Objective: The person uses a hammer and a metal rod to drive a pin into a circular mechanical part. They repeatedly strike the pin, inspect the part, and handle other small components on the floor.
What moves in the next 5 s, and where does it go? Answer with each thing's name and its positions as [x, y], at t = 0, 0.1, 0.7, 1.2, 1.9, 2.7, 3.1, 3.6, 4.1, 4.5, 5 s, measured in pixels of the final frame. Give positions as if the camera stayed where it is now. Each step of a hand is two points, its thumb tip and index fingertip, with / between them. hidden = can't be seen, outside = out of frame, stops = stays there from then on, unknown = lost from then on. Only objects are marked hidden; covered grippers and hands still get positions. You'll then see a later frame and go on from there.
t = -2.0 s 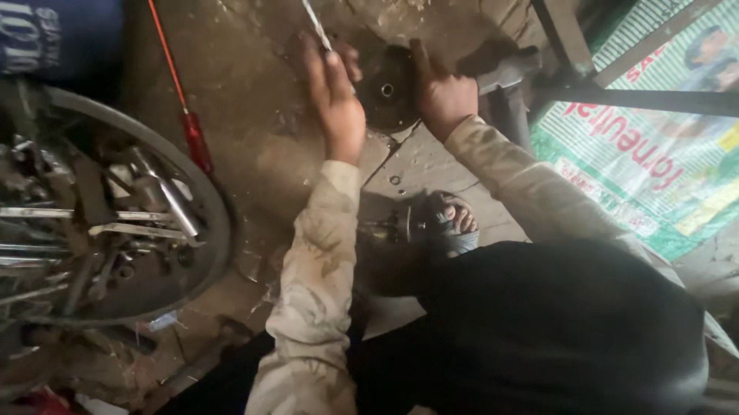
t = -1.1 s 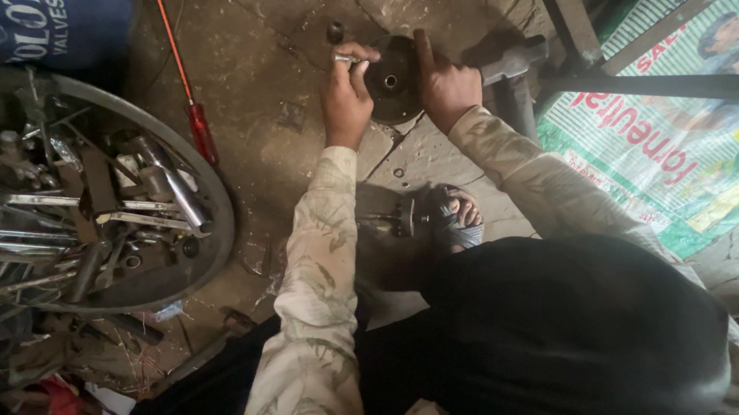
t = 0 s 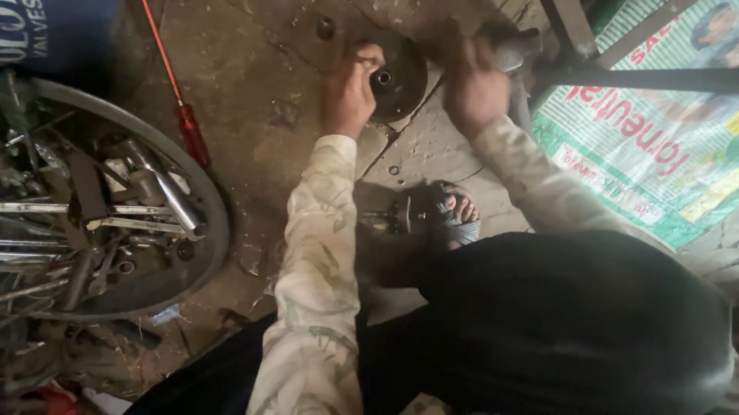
thin metal punch rod: [366, 61] [374, 62] [389, 59] [371, 42] [373, 53] [385, 69] hidden hidden hidden hidden hidden
heavy steel hammer: [513, 65] [516, 56] [480, 76] [490, 72] [485, 85] [499, 148] [459, 118] [452, 122] [444, 72] [468, 109] [435, 80]
left hand: [368, 65]/[374, 59] [373, 67]/[380, 59] [379, 65]/[390, 60] [374, 53]/[374, 40] [369, 58]/[377, 52] [378, 74]/[387, 71] [376, 73]/[388, 69] [368, 69]/[393, 50] [373, 66]/[392, 44] [389, 59]/[407, 49] [381, 68]/[400, 58]
right hand: [449, 67]/[461, 18] [467, 72]/[503, 24] [462, 95]/[455, 67] [484, 84]/[485, 42] [471, 101]/[487, 59] [452, 125]/[448, 88] [442, 140]/[438, 94] [426, 103]/[404, 74] [424, 92]/[422, 50] [441, 119]/[428, 93] [436, 107]/[442, 72]

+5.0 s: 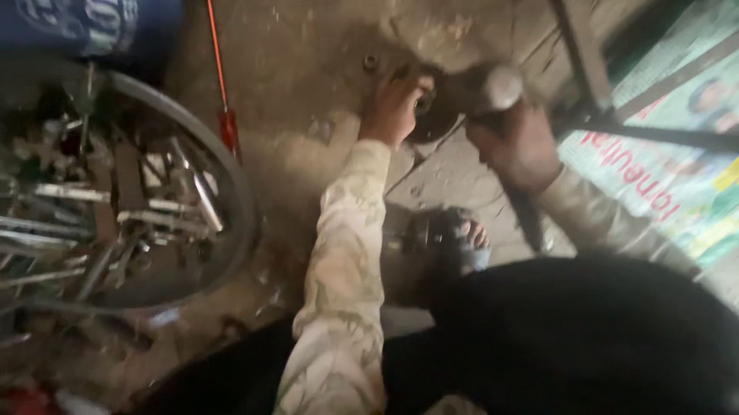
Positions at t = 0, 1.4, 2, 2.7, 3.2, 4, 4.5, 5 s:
round grey metal drum: [428, 104] [387, 124] [451, 121] [458, 70] [465, 86] [472, 103] [467, 73] [466, 90]
thin metal punch rod: hidden [316, 58] [397, 63] [323, 49] [292, 63] [317, 65] [331, 62] [398, 42]
heavy steel hammer: [494, 104] [531, 133] stops
left hand: [415, 91]/[433, 83] [316, 81]/[357, 72] [427, 87]/[416, 73] [356, 46]/[358, 61] [316, 60]/[323, 74] [341, 60]/[343, 78] [357, 64]/[361, 87] [398, 65]/[409, 58]
right hand: [474, 130]/[483, 99] [425, 143]/[429, 143] [429, 168]/[479, 79] [434, 132]/[435, 101] [528, 117]/[530, 101] [453, 135]/[457, 130] [453, 125]/[448, 107] [488, 94]/[487, 72]

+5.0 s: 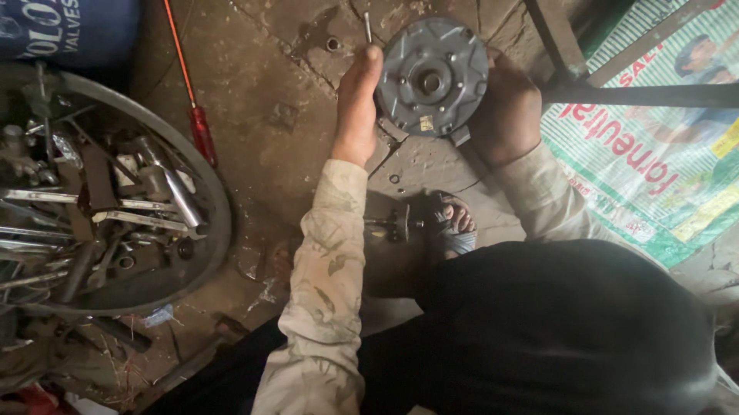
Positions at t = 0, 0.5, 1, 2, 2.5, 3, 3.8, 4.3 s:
round grey metal drum: [432, 78] [414, 92] [477, 2] [382, 48] [159, 56] outside outside outside
thin metal punch rod: [368, 31] [352, 46] [279, 97] [96, 127] stops
metal pliers: hidden hidden hidden hidden hidden hidden [25, 2] [153, 77]
left hand: [370, 55]/[383, 47] [390, 64]/[390, 72] [324, 74]/[327, 80] [298, 52]/[304, 28] outside outside outside outside
right hand: [463, 80]/[459, 58] [396, 145]/[441, 47] [434, 66]/outside [381, 109]/outside [182, 140]/[139, 75] [169, 191]/[148, 158] [103, 31]/[97, 28] [206, 154]/[184, 78]

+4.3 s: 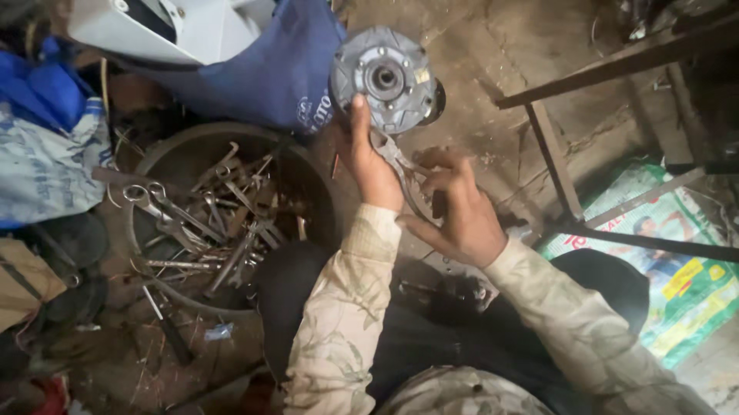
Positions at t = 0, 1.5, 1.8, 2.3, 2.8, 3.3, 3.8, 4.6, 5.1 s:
round grey metal drum: [382, 80] [409, 61] [388, 55] [406, 88] [428, 104] [454, 152] [431, 118] [427, 108] [423, 107]
metal pliers: [404, 171] [459, 143] [464, 134] [435, 151] [486, 171] [484, 149] [487, 201] [443, 221] [457, 203]
left hand: [359, 100]/[358, 84] [382, 88]/[387, 54] [366, 75]/[369, 47] [396, 117]/[397, 94] [406, 118]/[411, 93] [433, 157]/[444, 138] [419, 132]/[421, 114] [419, 109]/[411, 94] [419, 111]/[412, 92]
right hand: [405, 215]/[427, 176] [453, 191]/[429, 173] [483, 153]/[499, 130] [455, 188]/[453, 166] [524, 199]/[524, 177] [516, 170]/[528, 148] [493, 217]/[479, 221] [451, 233]/[457, 229] [466, 216]/[471, 202]

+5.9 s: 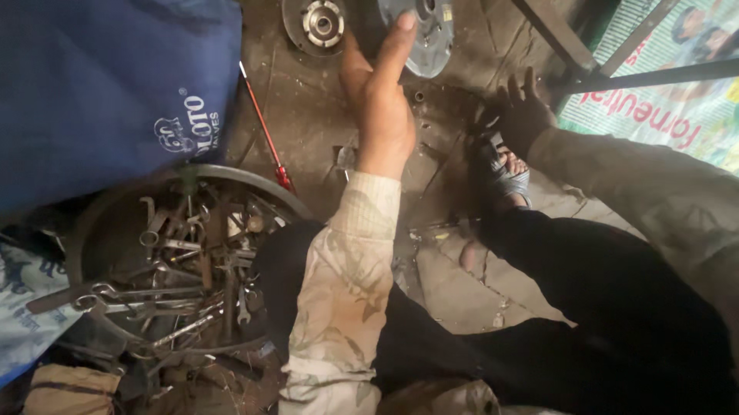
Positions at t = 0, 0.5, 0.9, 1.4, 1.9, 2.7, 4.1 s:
round grey metal drum: [404, 21] [414, 18] [463, 24] [529, 64] [509, 98] [504, 105] [491, 96]
metal pliers: [494, 118] [510, 109] [526, 29] hidden hidden [524, 20] hidden
left hand: [404, 32]/[385, 5] [405, 33]/[397, 10] [492, 69]/[471, 40] [513, 72]/[490, 43] [479, 74]/[474, 48] [491, 71]/[482, 70] [480, 130]/[487, 21]
right hand: [497, 129]/[490, 107] [532, 119]/[532, 102] [532, 63]/[522, 38] [562, 60]/[558, 25] [542, 83]/[530, 47] [502, 146]/[537, 37] [488, 138]/[508, 18]

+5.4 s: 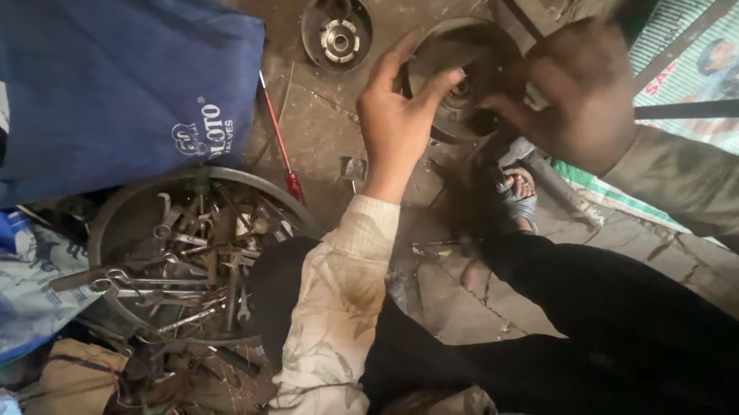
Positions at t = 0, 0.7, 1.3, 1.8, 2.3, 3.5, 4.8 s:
round grey metal drum: [462, 81] [462, 74] [459, 51] [454, 59] [464, 55] [469, 69] [393, 56]
metal pliers: [522, 96] [532, 88] [524, 77] [467, 82] [518, 69] [495, 62] [496, 72]
left hand: [458, 74]/[421, 32] [452, 69]/[413, 38] [462, 67]/[424, 42] [452, 96]/[430, 66] [432, 87]/[431, 59] [423, 87]/[430, 69] [349, 69]/[346, 63]
right hand: [489, 100]/[510, 56] [510, 83]/[509, 65] [510, 87]/[502, 71] [462, 100]/[471, 59] [528, 64]/[530, 44] [501, 73]/[501, 39] [489, 132]/[477, 112]

